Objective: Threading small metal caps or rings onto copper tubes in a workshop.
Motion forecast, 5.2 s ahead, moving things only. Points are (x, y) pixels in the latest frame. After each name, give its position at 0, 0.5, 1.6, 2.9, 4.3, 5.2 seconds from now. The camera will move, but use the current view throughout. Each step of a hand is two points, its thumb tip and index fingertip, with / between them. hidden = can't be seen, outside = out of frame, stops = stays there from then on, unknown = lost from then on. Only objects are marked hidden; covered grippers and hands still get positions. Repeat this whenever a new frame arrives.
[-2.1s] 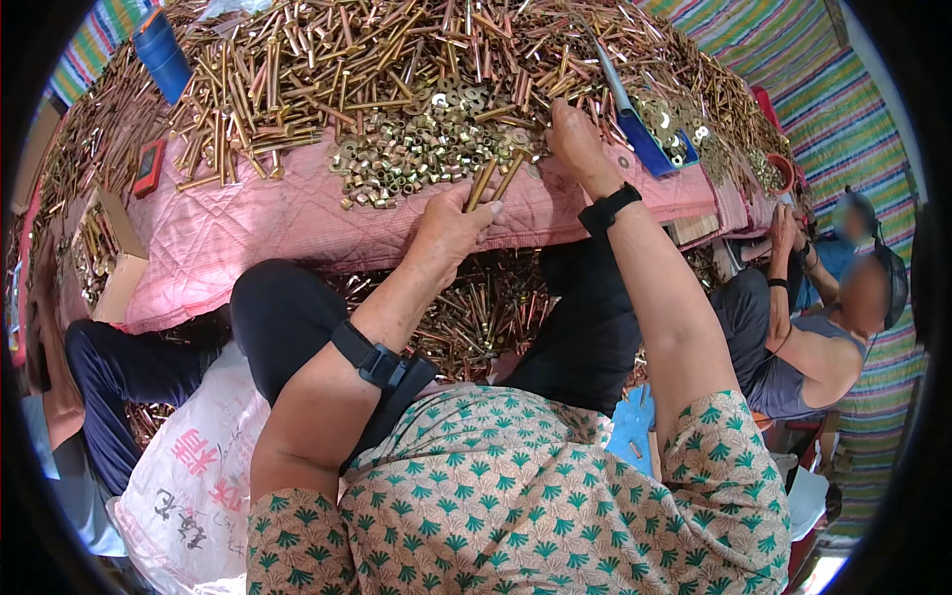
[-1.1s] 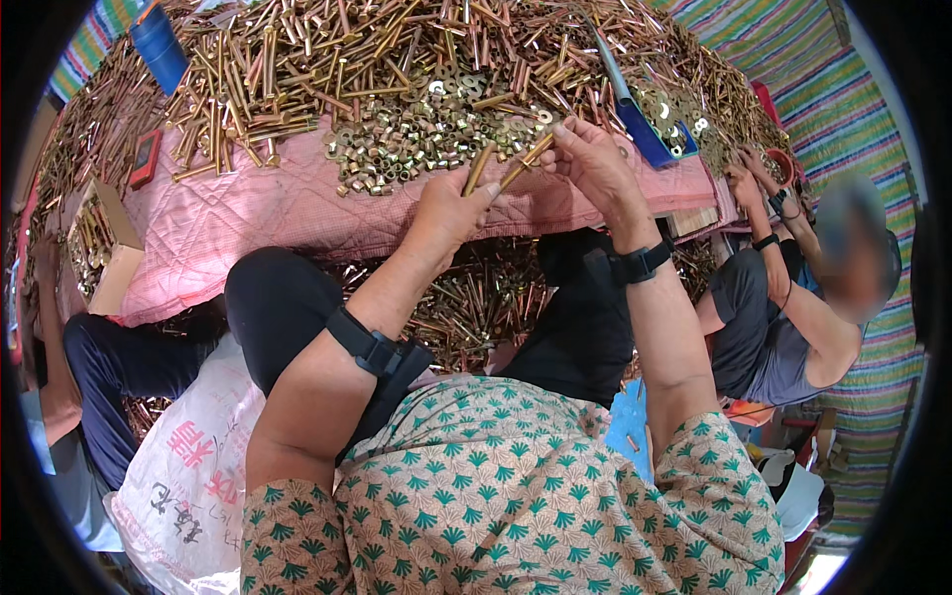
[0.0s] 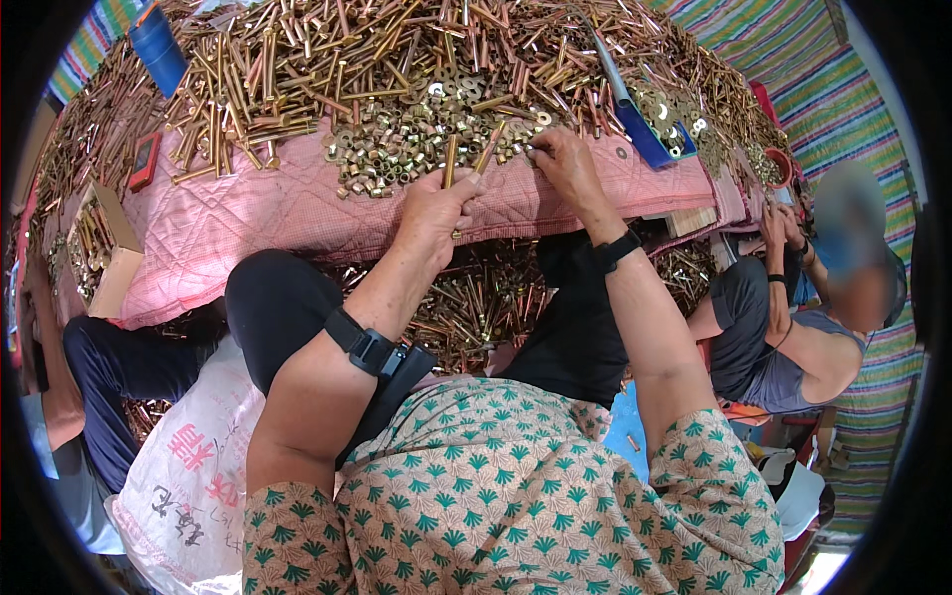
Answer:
long brass bolt: (488, 150) (512, 172) (530, 177) (525, 181) hidden hidden
long brass bolt: (449, 162) (474, 173) (484, 175) (485, 177) (463, 174) (477, 180)
copper sleeve tube: (488, 150) (512, 172) (530, 177) (525, 181) hidden hidden
copper sleeve tube: hidden hidden hidden hidden (551, 116) (537, 146)
small brass nut: (531, 152) (540, 147) (560, 154) (552, 161) hidden hidden
left hand: (477, 177)/(474, 176) (498, 193)/(498, 192) (502, 200)/(503, 195) (503, 202)/(504, 198) (490, 201)/(490, 184) (492, 195)/(499, 194)
right hand: (539, 152)/(539, 142) (545, 155)/(548, 146) (566, 158)/(561, 144) (556, 149)/(555, 157) (562, 122)/(565, 113) (531, 160)/(536, 157)

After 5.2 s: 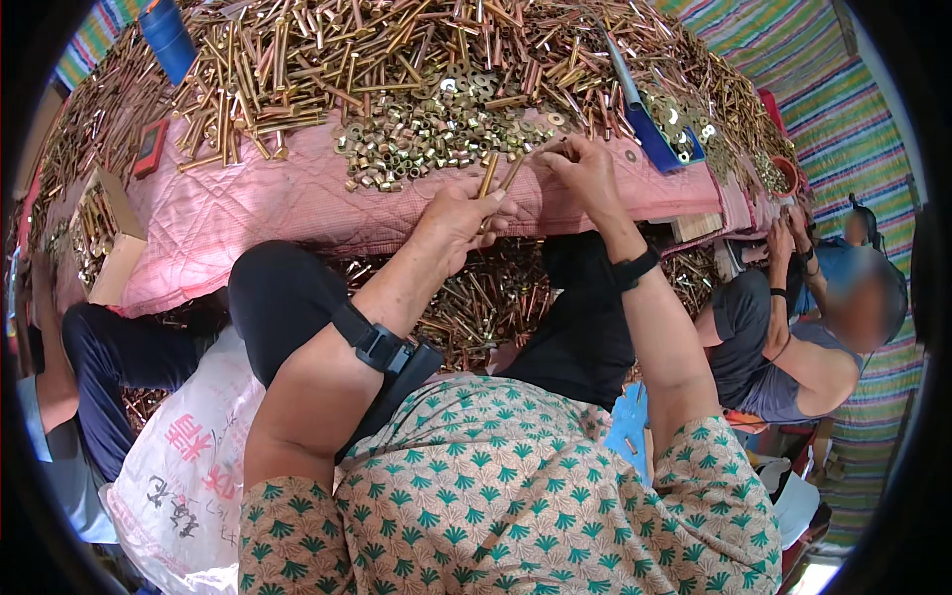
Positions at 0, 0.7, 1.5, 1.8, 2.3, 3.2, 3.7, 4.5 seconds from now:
long brass bolt: (510, 174) (512, 167) (526, 183) (520, 176) (495, 145) (524, 161) (532, 167) (533, 174)
long brass bolt: (486, 177) (486, 172) (503, 180) (491, 162) (463, 152) (484, 164) (491, 166) (496, 170)
copper sleeve tube: (547, 146) (558, 136) (555, 156) (524, 171) (495, 145) (524, 161) (531, 167) (533, 174)
small brass nut: hidden hidden hidden hidden (515, 159) (550, 137) (559, 142) (558, 153)
left hand: (502, 193)/(508, 192) (509, 189)/(514, 189) (514, 197)/(514, 192) (507, 178)/(515, 180) (482, 164)/(490, 171) (504, 185)/(505, 185) (506, 188)/(507, 185) (511, 193)/(512, 193)
right hand: (541, 159)/(546, 156) (550, 154)/(548, 145) (581, 131)/(567, 135) (544, 145)/(539, 154) (515, 161)/(525, 158) (560, 142)/(553, 126) (563, 144)/(557, 133) (564, 143)/(563, 146)

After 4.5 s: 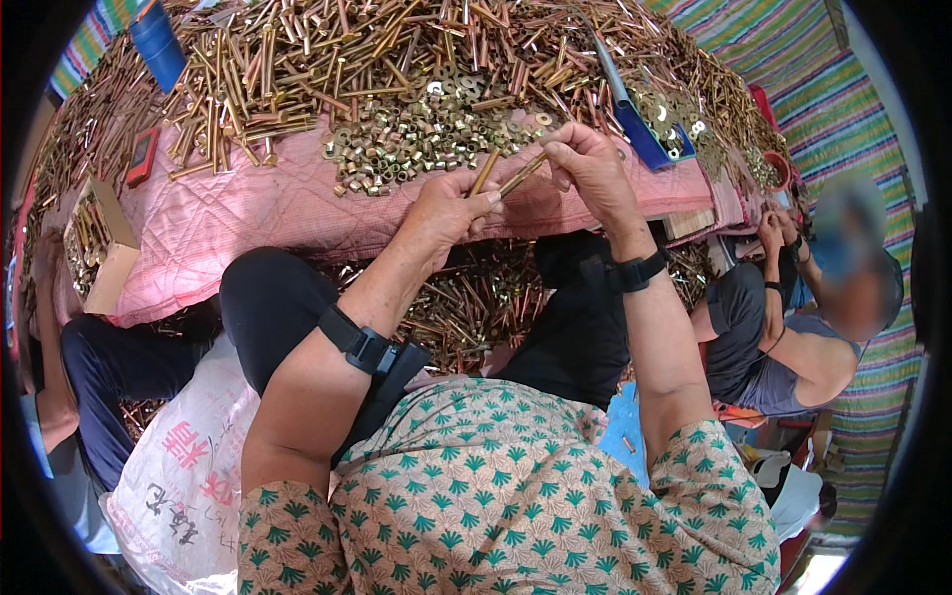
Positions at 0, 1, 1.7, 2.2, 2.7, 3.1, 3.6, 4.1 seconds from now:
long brass bolt: (521, 176) (521, 182) (522, 202) hidden hidden hidden hidden hidden
long brass bolt: (483, 173) (484, 180) (490, 193) (440, 157) (446, 162) (466, 170) (472, 170) (503, 178)
copper sleeve tube: (521, 176) (521, 182) (522, 203) hidden hidden hidden hidden hidden
copper sleeve tube: hidden hidden hidden (491, 105) hidden hidden hidden (556, 150)
small brass nut: (546, 153) (547, 161) (548, 187) hidden hidden hidden hidden hidden
left hand: (499, 194)/(500, 194) (500, 203)/(501, 201) (499, 218)/(501, 219) (454, 174)/(464, 179) (454, 170)/(463, 161) (470, 183)/(479, 178) (475, 186)/(485, 180) (500, 200)/(506, 204)
right hand: (551, 144)/(551, 146) (551, 149)/(550, 159) (555, 175)/(554, 180) (512, 113)/(513, 103) (546, 121)/(544, 116) (538, 124)/(541, 120) (524, 136)/(531, 129) (540, 154)/(544, 150)

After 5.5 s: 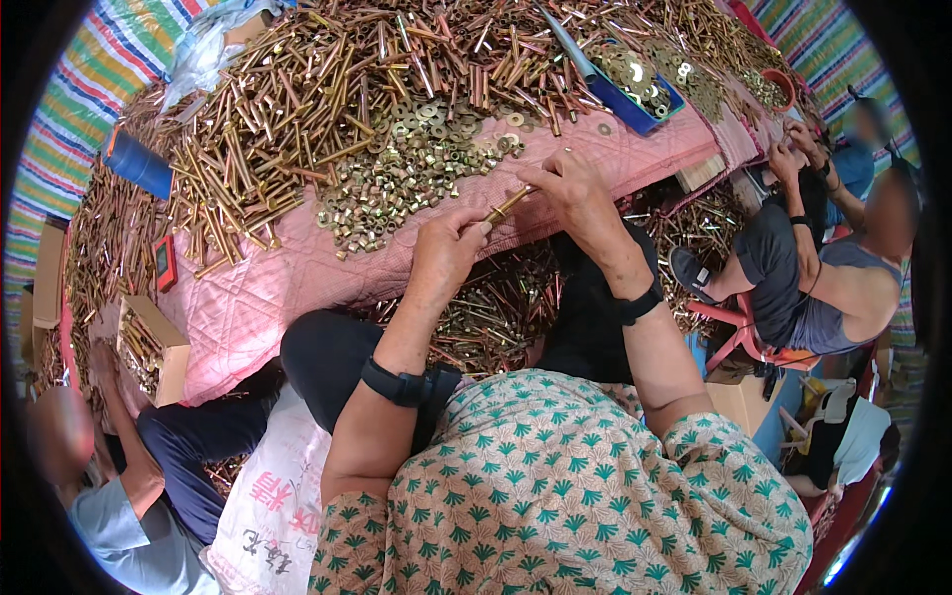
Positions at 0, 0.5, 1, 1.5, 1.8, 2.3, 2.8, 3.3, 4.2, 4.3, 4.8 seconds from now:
long brass bolt: (507, 205) (514, 229) (500, 192) (503, 189) (509, 188) (514, 191) (513, 189) (514, 199) (517, 200) (517, 199) (523, 207)
copper sleeve tube: hidden (536, 218) (500, 192) (503, 189) (509, 188) (514, 191) (513, 189) (514, 199) (518, 200) (517, 199) (523, 207)
small brass nut: hidden hidden hidden (528, 148) (527, 158) (533, 163) (532, 158) (529, 174) (535, 175) (535, 172) (543, 180)
left hand: (483, 228)/(484, 221) (504, 237)/(508, 228) (487, 218)/(489, 215) (488, 217)/(491, 214) (491, 220)/(494, 216) (495, 222)/(496, 216) (492, 218)/(494, 215) (496, 223)/(499, 219) (498, 225)/(501, 223) (498, 224)/(501, 224) (505, 231)/(508, 232)
right hand: (552, 190)/(529, 174) (530, 225)/(526, 202) (569, 151)/(567, 141) (534, 150)/(526, 140) (532, 163)/(523, 150) (537, 171)/(529, 161) (533, 170)/(521, 158) (530, 167)/(521, 163) (538, 170)/(535, 171) (537, 172)/(532, 165) (549, 175)/(546, 172)

